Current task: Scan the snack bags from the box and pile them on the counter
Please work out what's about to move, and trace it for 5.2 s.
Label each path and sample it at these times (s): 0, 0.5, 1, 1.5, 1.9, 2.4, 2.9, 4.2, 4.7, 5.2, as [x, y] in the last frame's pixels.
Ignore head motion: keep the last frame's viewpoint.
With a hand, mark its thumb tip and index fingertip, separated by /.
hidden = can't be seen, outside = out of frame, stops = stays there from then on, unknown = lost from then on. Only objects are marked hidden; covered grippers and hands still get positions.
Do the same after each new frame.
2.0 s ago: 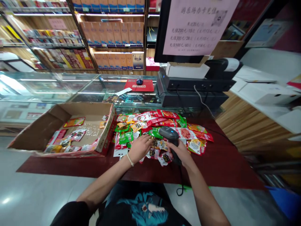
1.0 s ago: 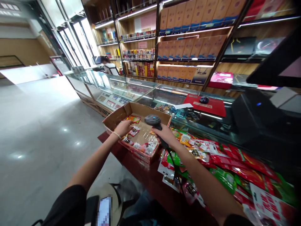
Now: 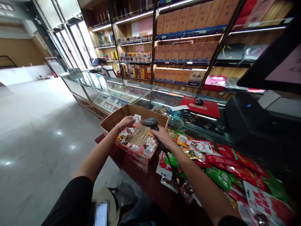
black handheld barcode scanner: [152, 126] [151, 126] [151, 127] [206, 150] outside outside [208, 162] [153, 122] [158, 121] [168, 138]
small pink and white snack packet: [137, 120] [134, 118] [136, 120] [166, 133] hidden hidden hidden hidden hidden hidden
orange snack bag with red border: [131, 121] [131, 121] [131, 121] [131, 121] [131, 121] [131, 121] [131, 121] [135, 123] [135, 118] [146, 116]
left hand: [136, 121]/[137, 122] [129, 115]/[135, 116] [131, 114]/[137, 118] [165, 137]/[162, 133] [214, 184]/[215, 185] [219, 195]/[220, 190] [164, 140]/[167, 136] [135, 127]/[135, 122] [135, 117]/[134, 118] [142, 116]/[144, 114]
right hand: [148, 130]/[152, 131] [149, 131]/[152, 130] [148, 132]/[151, 131] [200, 154]/[200, 157] outside outside [202, 168]/[205, 174] [150, 126]/[154, 127] [153, 125]/[156, 126] [164, 144]/[167, 139]

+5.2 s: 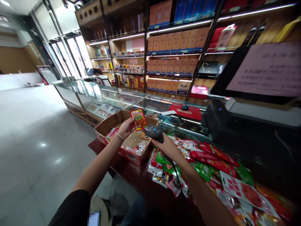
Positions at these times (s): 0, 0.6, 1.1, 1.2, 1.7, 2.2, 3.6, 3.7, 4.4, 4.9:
black handheld barcode scanner: [156, 135] [200, 157] outside outside outside [298, 218] [161, 124] [162, 124] [161, 130] [161, 133]
orange snack bag with red border: [138, 119] [172, 131] [209, 162] [214, 166] [260, 204] [251, 200] stops
small yellow and white snack packet: [145, 136] hidden hidden hidden hidden hidden [146, 134] [147, 134] [143, 121] [144, 122]
left hand: [135, 119]/[136, 117] [173, 136]/[170, 130] [256, 205]/[259, 211] [266, 218]/[267, 222] [248, 209]/[262, 215] [229, 175]/[238, 173] [146, 140]/[149, 134] [146, 140]/[148, 135] [143, 122]/[141, 122] [143, 122]/[141, 122]
right hand: [152, 140]/[155, 137] [196, 163]/[198, 163] outside outside outside [281, 214]/[280, 220] [157, 127]/[160, 129] [158, 127]/[160, 129] [157, 134]/[160, 133] [157, 138]/[160, 138]

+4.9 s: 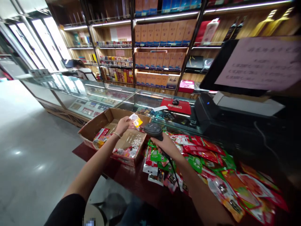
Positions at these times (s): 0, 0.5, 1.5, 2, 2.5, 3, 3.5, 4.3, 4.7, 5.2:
black handheld barcode scanner: [155, 132] [199, 141] [165, 130] [136, 123] [136, 125] [137, 123] [154, 127] [181, 148] [199, 154] [225, 166]
small yellow and white snack packet: [136, 121] [165, 129] hidden hidden hidden hidden hidden hidden hidden hidden
flat red snack bag: [103, 134] [103, 134] [103, 134] [103, 134] [106, 133] [107, 125] [122, 113] [160, 122] [169, 126] [181, 137]
left hand: [135, 121]/[133, 121] [164, 128]/[163, 129] [133, 127]/[133, 126] [106, 127]/[106, 126] [106, 135]/[111, 129] [109, 119]/[107, 120] [117, 114]/[120, 116] [156, 123]/[154, 121] [167, 129]/[165, 126] [190, 156]/[190, 147]
right hand: [152, 138]/[154, 137] [192, 144]/[195, 147] [161, 136]/[164, 139] [133, 129]/[136, 129] [133, 130]/[135, 129] [134, 128]/[137, 129] [149, 131]/[151, 134] [175, 153]/[178, 154] [194, 157]/[195, 158] [218, 168]/[219, 174]

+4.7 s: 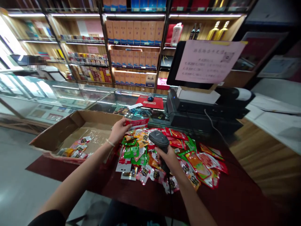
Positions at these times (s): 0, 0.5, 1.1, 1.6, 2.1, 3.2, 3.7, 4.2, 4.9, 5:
black handheld barcode scanner: [160, 143] [180, 149] [143, 133] [106, 126] [104, 125] [104, 125] [107, 123] [131, 132] [156, 143] [164, 143]
flat red snack bag: [138, 122] [151, 131] stops
small yellow and white snack packet: hidden hidden hidden hidden hidden [87, 136] [86, 126] [112, 125] [133, 131] [139, 135]
left hand: [133, 125]/[133, 122] [158, 147]/[158, 139] [117, 130]/[120, 128] [73, 136]/[74, 133] unknown
right hand: [155, 147]/[159, 148] [174, 152]/[177, 157] [137, 137]/[141, 141] [101, 131]/[106, 132] [100, 131]/[104, 131] [100, 130]/[105, 131] [102, 128]/[107, 130] [124, 138]/[130, 142] [151, 147]/[155, 149] [159, 147]/[162, 150]

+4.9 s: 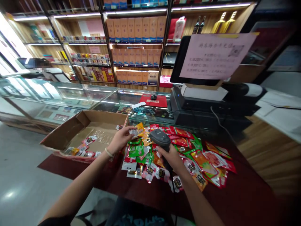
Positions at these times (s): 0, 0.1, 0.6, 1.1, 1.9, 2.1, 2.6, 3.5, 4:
black handheld barcode scanner: [161, 142] [169, 142] [191, 148] [163, 134] [112, 121] [112, 120] [113, 119] [130, 128] [148, 141]
small yellow and white snack packet: [137, 130] [143, 134] [164, 137] [164, 135] [163, 132] stops
small pink and white snack packet: [90, 139] [90, 139] [90, 139] [90, 139] [90, 139] [92, 138] [95, 135] [102, 127] [126, 129]
left hand: [134, 135]/[137, 129] [140, 138]/[144, 130] [166, 141]/[167, 139] [137, 132]/[140, 129] [89, 135]/[91, 132] [91, 140]/[93, 135] [94, 135]/[95, 134] [102, 129]/[103, 122] [125, 134]/[128, 124]
right hand: [157, 146]/[160, 148] [164, 146]/[168, 149] [186, 151]/[187, 155] [157, 138]/[161, 144] [108, 126]/[113, 127] [109, 125]/[113, 126] [110, 124]/[114, 126] [125, 134]/[130, 132] [144, 147]/[148, 146]

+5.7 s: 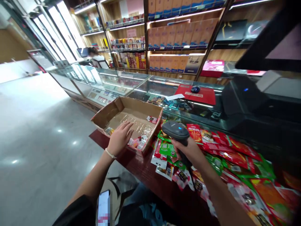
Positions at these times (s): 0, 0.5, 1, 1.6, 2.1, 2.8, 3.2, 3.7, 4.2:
black handheld barcode scanner: [177, 134] [160, 121] [154, 115] [159, 114] [167, 130] [177, 149] [224, 170] outside hidden
small pink and white snack packet: [142, 139] [142, 139] [143, 138] [138, 114] [134, 114] [154, 122] [179, 139] hidden hidden
left hand: [134, 131]/[135, 124] [136, 130]/[139, 128] [139, 141]/[139, 139] [137, 116]/[136, 115] [132, 109]/[140, 112] [148, 113]/[159, 114] [182, 135]/[185, 133] [220, 190]/[228, 177] [219, 186]/[228, 172]
right hand: [171, 140]/[177, 148] [156, 127]/[160, 131] [151, 119]/[154, 121] [153, 119]/[157, 122] [161, 136]/[165, 137] [170, 159]/[171, 153] [215, 177]/[217, 176] [287, 219]/[279, 219] unknown

